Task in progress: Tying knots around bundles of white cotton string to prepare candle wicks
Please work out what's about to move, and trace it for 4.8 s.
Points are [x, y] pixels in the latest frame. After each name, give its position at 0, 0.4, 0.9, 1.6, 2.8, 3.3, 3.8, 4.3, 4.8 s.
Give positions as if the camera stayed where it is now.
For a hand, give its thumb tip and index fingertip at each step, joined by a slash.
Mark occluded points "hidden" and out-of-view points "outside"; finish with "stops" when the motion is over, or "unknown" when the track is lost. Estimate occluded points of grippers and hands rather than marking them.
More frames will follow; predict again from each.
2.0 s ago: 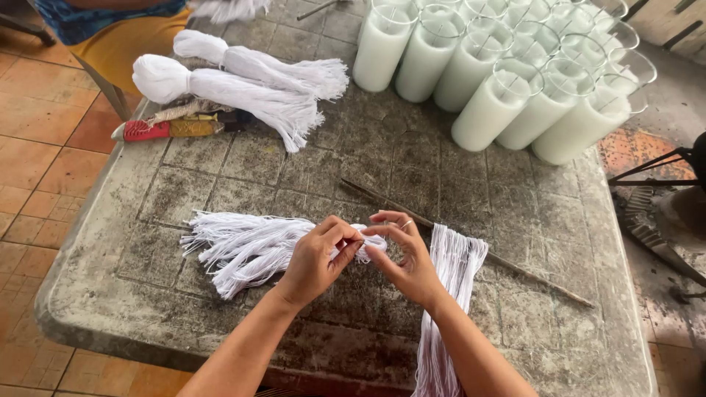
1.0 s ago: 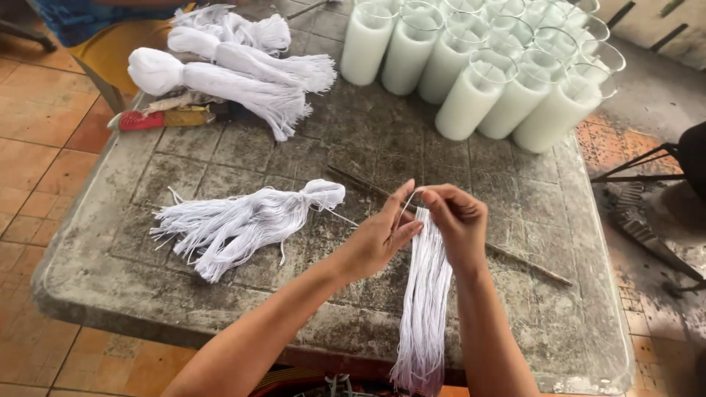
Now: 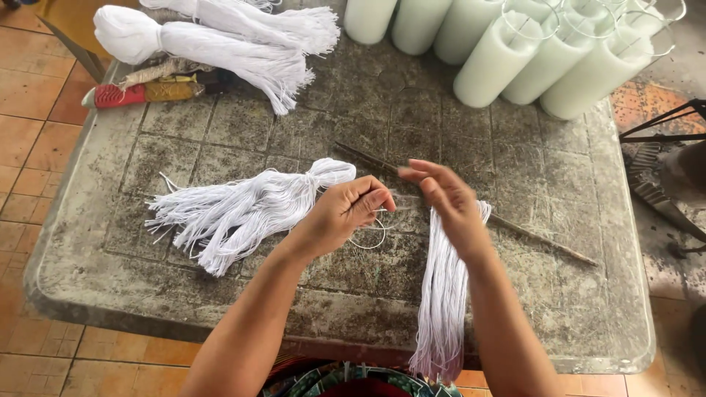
white cotton wick strand: [381, 221] [374, 212] [441, 187] [417, 200] [408, 205] [404, 209] [421, 189] [403, 182] [420, 196]
left hand: [385, 193]/[392, 212] [370, 179]/[381, 171] [373, 204]/[380, 195] [387, 219]/[377, 212] [395, 200]/[389, 184] [396, 192]/[391, 183] [422, 209]/[430, 204] [383, 183]/[381, 188] [410, 211]/[408, 212]
right hand: [423, 182]/[408, 163] [403, 198]/[396, 212] [513, 159]/[513, 153] [448, 182]/[450, 182] [391, 197]/[401, 188] [385, 206]/[395, 193] [407, 192]/[420, 184] [413, 190]/[416, 169] [415, 183]/[416, 183]

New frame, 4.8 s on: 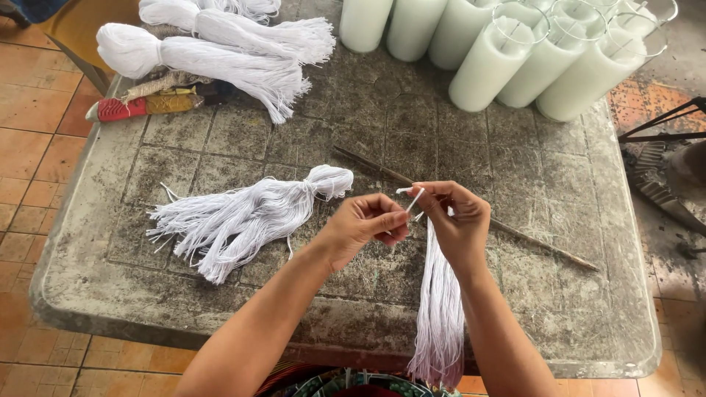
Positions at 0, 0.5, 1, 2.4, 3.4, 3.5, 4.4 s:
white cotton wick strand: [414, 202] [383, 219] [405, 190] [400, 202] [390, 199] [391, 198] [403, 212]
left hand: [404, 217]/[403, 218] [399, 210]/[399, 207] [406, 235]/[410, 233] [398, 205]/[399, 196] [377, 183]/[375, 193] [371, 180]/[371, 190] [398, 221]/[397, 221]
right hand: [409, 189]/[410, 189] [405, 218]/[405, 214] [442, 178]/[443, 181] [409, 195]/[405, 207] [405, 199]/[398, 209] [403, 198]/[397, 207] [405, 202]/[405, 196]

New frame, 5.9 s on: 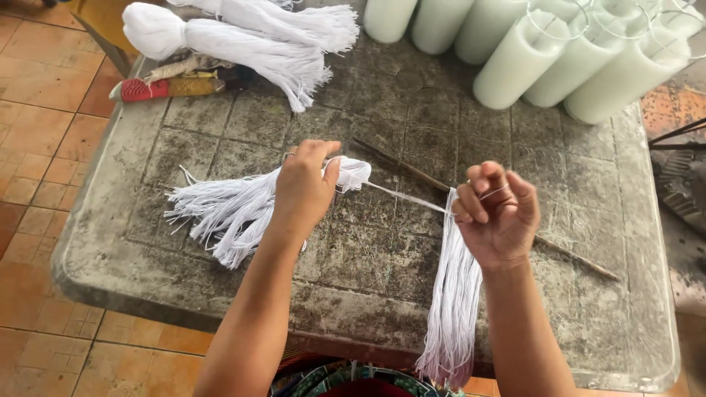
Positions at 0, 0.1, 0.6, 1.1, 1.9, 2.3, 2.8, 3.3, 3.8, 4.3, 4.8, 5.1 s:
loose tied bundle of white string: [259, 205] [260, 201] [289, 212] [291, 212] [285, 211] [273, 203] stops
white cotton wick strand: [425, 204] [417, 216] [484, 269] [438, 197] [457, 263] [506, 346] [508, 243] [506, 247] [503, 247] [474, 268] [445, 213] [507, 199]
white cotton wick strand: hidden hidden hidden hidden [422, 221] [411, 290] [447, 190] [438, 218] [433, 206] [402, 207] [410, 208] [440, 201]
left hand: [337, 161]/[340, 147] [342, 183]/[345, 154] [365, 207]/[388, 179] [363, 194]/[382, 186] [357, 214]/[367, 201] [401, 192]/[409, 164] [382, 202]/[389, 203] [370, 216]/[365, 216] [349, 210]/[341, 209] [352, 224]/[344, 222] [397, 187]/[402, 152] [418, 214]/[423, 228]
right hand: [515, 178]/[489, 165] [496, 181]/[464, 172] [631, 216]/[632, 218] [398, 211]/[407, 195] [457, 215]/[458, 219] [413, 225]/[417, 211] [523, 172]/[526, 172] [525, 173]/[528, 174] [533, 172]/[534, 174] [446, 195]/[460, 205] [399, 221]/[401, 215] [456, 187]/[460, 186]

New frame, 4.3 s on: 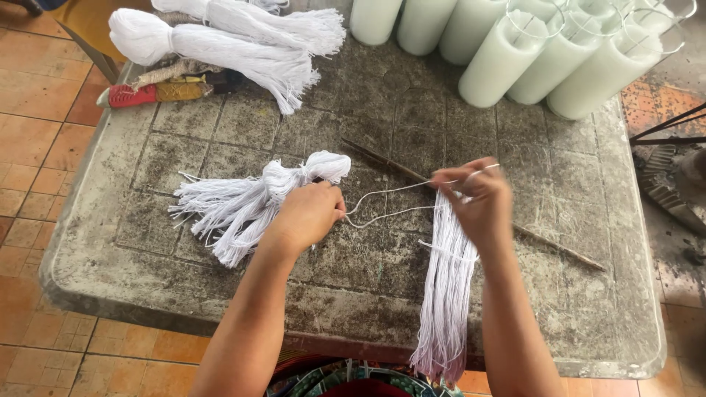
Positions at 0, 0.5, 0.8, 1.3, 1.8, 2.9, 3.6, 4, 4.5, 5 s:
white cotton wick strand: [463, 257] [432, 203] [492, 188] [458, 184] [465, 186] [438, 188] [434, 184] [429, 185] [426, 184] [423, 184]
white cotton wick strand: [392, 201] [398, 200] [428, 192] [379, 190] [412, 187] [403, 198] [415, 192] [409, 191] [405, 198] [405, 192]
left hand: [343, 219]/[335, 218] [383, 177]/[389, 144] [406, 205]/[412, 219] [371, 167]/[371, 169] [396, 191]/[399, 192] [409, 198]/[412, 191] [409, 197]/[403, 196] [408, 195]/[404, 186] [401, 197]/[400, 185] [395, 184]/[397, 186]
right hand: [434, 187]/[448, 196] [388, 213]/[390, 207] [443, 178]/[446, 177] [418, 201]/[420, 174] [424, 181]/[426, 182] [423, 196]/[422, 198] [411, 189]/[414, 189] [410, 189]/[411, 192] [408, 197]/[408, 200] [418, 186]/[414, 198]

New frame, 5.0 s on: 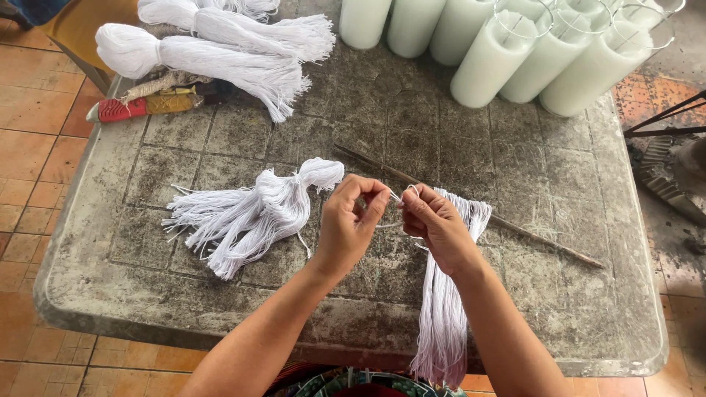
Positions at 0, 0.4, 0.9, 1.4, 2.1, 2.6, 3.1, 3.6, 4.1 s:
white cotton wick strand: [414, 191] [424, 188] [439, 183] [467, 204] hidden hidden hidden [415, 229] hidden
white cotton wick strand: [395, 200] [391, 196] [398, 197] [397, 201] [401, 215] [432, 207] [427, 209] [412, 220] [384, 224]
left hand: [384, 193]/[387, 195] [374, 189]/[376, 195] [387, 201]/[387, 206] [393, 223]/[394, 227] [390, 197]/[388, 195] [409, 223]/[402, 223] [411, 220]/[405, 223] [385, 245]/[378, 245] [326, 201]/[338, 172]
right hand: [408, 193]/[405, 205] [408, 192]/[405, 202] [390, 211]/[393, 204] [406, 196]/[409, 201] [420, 205]/[411, 217] [463, 182]/[446, 174] [465, 185]/[435, 161] [447, 183]/[411, 170] [433, 190]/[416, 190]

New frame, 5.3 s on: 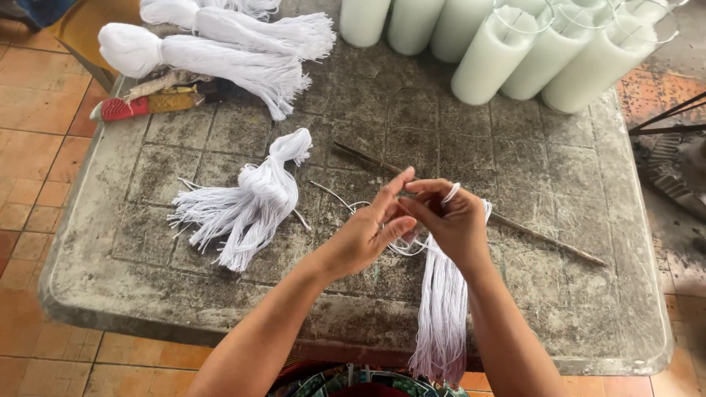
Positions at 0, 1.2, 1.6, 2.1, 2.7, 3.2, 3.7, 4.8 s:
white cotton wick strand: hidden [486, 235] [409, 192] [408, 197] [431, 190] [459, 182] [488, 173] [465, 233]
white cotton wick strand: [450, 193] [541, 169] [393, 207] [394, 210] [417, 202] [427, 201] [487, 185] [456, 231]
white cotton wick strand: [397, 240] [420, 204] [364, 212] [372, 214] [387, 206] [396, 195] [384, 195] [410, 225]
left hand: [410, 222]/[411, 173] [352, 208]/[348, 199] [324, 209]/[321, 208] [368, 212]/[359, 218] [383, 203]/[380, 205] [404, 218]/[412, 186] [354, 183]/[351, 189] [416, 234]/[423, 229]
right hand: [399, 206]/[406, 190] [508, 166]/[507, 165] [371, 222]/[369, 209] [373, 222]/[369, 214] [384, 214]/[385, 211] [396, 205]/[394, 200] [430, 185]/[455, 145] [407, 258]/[405, 242]

